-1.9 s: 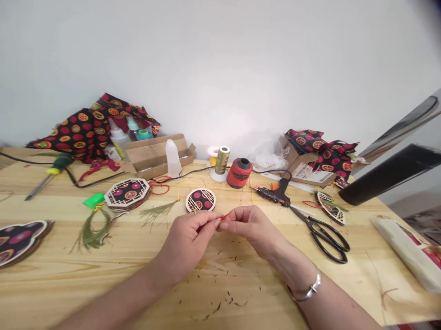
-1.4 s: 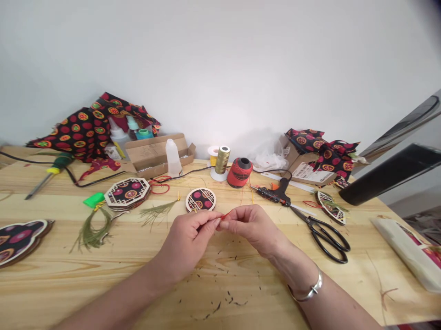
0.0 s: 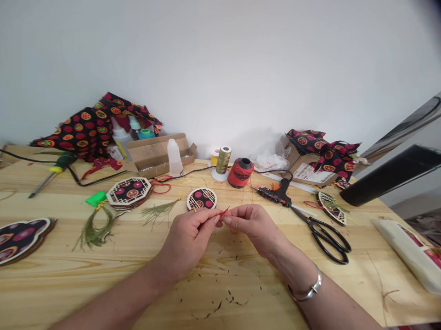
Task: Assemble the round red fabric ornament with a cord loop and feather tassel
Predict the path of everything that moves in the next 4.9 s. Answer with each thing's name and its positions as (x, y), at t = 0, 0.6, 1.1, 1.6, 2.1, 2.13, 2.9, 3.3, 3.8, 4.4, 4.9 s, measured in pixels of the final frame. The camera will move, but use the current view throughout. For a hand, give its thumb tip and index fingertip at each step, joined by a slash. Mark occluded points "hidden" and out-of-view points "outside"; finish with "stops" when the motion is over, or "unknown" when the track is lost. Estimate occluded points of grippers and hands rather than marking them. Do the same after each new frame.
red cord: (222, 214) (223, 216) (224, 217) (224, 215) (222, 214) (222, 214) (219, 211) (219, 210) (220, 211) (220, 211) (226, 223)
left hand: (217, 216)/(225, 212) (217, 219)/(226, 217) (218, 218)/(226, 220) (218, 219)/(227, 216) (218, 216)/(225, 220) (218, 216)/(225, 220) (218, 211)/(218, 223) (218, 208)/(218, 223) (219, 209)/(218, 222) (220, 209)/(219, 222) (225, 222)/(225, 236)
right hand: (222, 218)/(220, 224) (221, 221)/(220, 225) (220, 222)/(223, 231) (222, 221)/(225, 228) (223, 220)/(223, 225) (222, 220)/(223, 225) (223, 220)/(219, 223) (223, 220)/(219, 224) (223, 223)/(217, 225) (226, 212)/(228, 216) (227, 211)/(228, 215)

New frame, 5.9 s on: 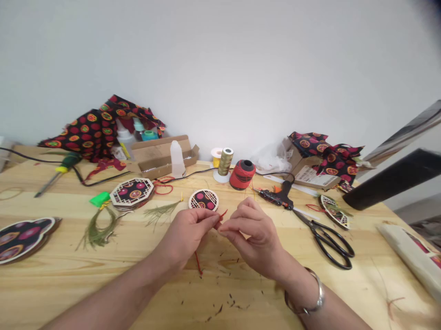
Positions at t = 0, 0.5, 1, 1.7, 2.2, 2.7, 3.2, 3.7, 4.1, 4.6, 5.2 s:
red cord: (220, 217) (218, 211) (220, 230) (226, 219) (221, 214) stops
left hand: (224, 216)/(225, 223) (220, 212)/(221, 221) (227, 227)/(228, 233) (225, 217)/(224, 227) (222, 212)/(221, 224) (223, 215)/(226, 222) (224, 217)/(226, 222) (225, 217)/(227, 222) (223, 214)/(221, 222) stops
right hand: (225, 229)/(219, 234) (224, 232)/(219, 239) (225, 230)/(219, 237) (225, 217)/(228, 223) (224, 218)/(223, 223) (225, 220)/(220, 224) (226, 221)/(220, 229) (223, 222)/(221, 230) (239, 208)/(236, 209) (228, 220)/(224, 221) (227, 219)/(227, 225)

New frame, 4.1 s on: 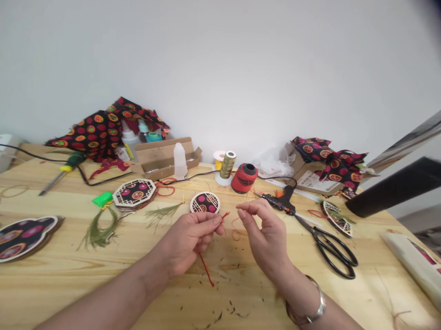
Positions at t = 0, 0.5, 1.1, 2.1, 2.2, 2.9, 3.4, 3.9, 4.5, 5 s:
left hand: (225, 218)/(223, 226) (223, 218)/(221, 226) (225, 219)/(224, 225) (224, 220)/(224, 235) (225, 220)/(224, 234) (225, 221)/(227, 231) (225, 222)/(227, 232) (225, 221)/(226, 232) stops
right hand: (242, 212)/(238, 213) (230, 224)/(226, 226) (229, 223)/(229, 230) (228, 225)/(224, 232) (229, 224)/(224, 232) (230, 224)/(226, 230) (229, 224)/(226, 233) (229, 224)/(226, 233) (228, 225)/(224, 234) (228, 226)/(225, 236)

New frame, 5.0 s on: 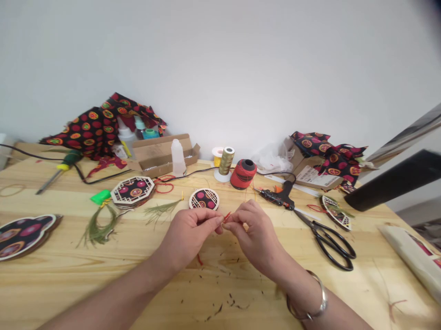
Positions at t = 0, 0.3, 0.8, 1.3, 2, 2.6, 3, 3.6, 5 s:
left hand: (223, 218)/(224, 230) (224, 216)/(225, 228) (223, 217)/(225, 228) (225, 217)/(228, 220) (226, 218)/(230, 223) (224, 219)/(228, 221) (223, 216)/(226, 219) (222, 213)/(224, 218) (224, 214)/(226, 224)
right hand: (227, 221)/(224, 231) (227, 220)/(225, 231) (228, 219)/(226, 229) (226, 219)/(226, 225) (227, 221)/(225, 219) (226, 221)/(225, 226) (227, 220)/(228, 226) (227, 220)/(229, 229) (228, 215)/(225, 212)

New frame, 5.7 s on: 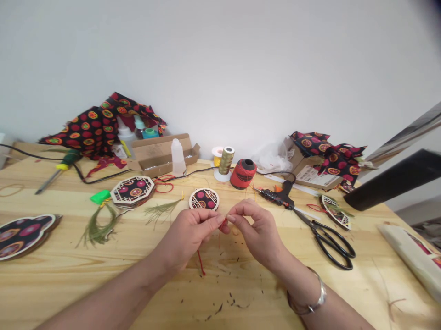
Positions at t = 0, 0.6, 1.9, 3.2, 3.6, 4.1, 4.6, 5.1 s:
left hand: (227, 216)/(229, 229) (224, 211)/(227, 222) (226, 217)/(226, 225) (224, 218)/(229, 222) (225, 220)/(231, 225) (221, 217)/(226, 215) (216, 220)/(227, 215) (221, 217)/(230, 219)
right hand: (230, 215)/(230, 223) (214, 226)/(216, 235) (225, 242)/(231, 252) (228, 238)/(235, 247) (227, 242)/(235, 249) (237, 232)/(244, 242) (235, 210)/(227, 201) (232, 213)/(230, 221)

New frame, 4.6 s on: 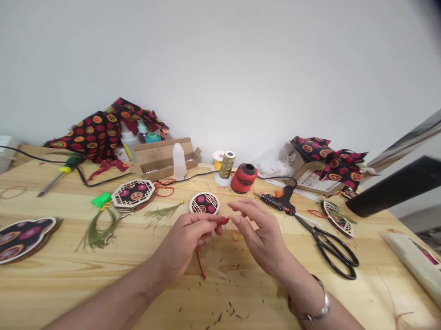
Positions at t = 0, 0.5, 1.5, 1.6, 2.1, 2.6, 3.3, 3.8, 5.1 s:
black scissors: (326, 240) (326, 240) (326, 240) (326, 240) (326, 240) (326, 240) (326, 240) (320, 237) (253, 266)
left hand: (216, 225)/(228, 221) (221, 223)/(231, 224) (226, 224)/(225, 236) (228, 224)/(227, 235) (225, 219)/(228, 225) (226, 222)/(230, 221) (226, 217)/(226, 221) (228, 221)/(226, 223) (227, 225)/(229, 228)
right hand: (236, 216)/(228, 207) (232, 219)/(230, 227) (230, 219)/(229, 227) (230, 219)/(230, 228) (220, 234)/(220, 235) (229, 218)/(234, 227) (278, 219)/(275, 227) (330, 246)/(324, 239) (244, 285)/(257, 282)

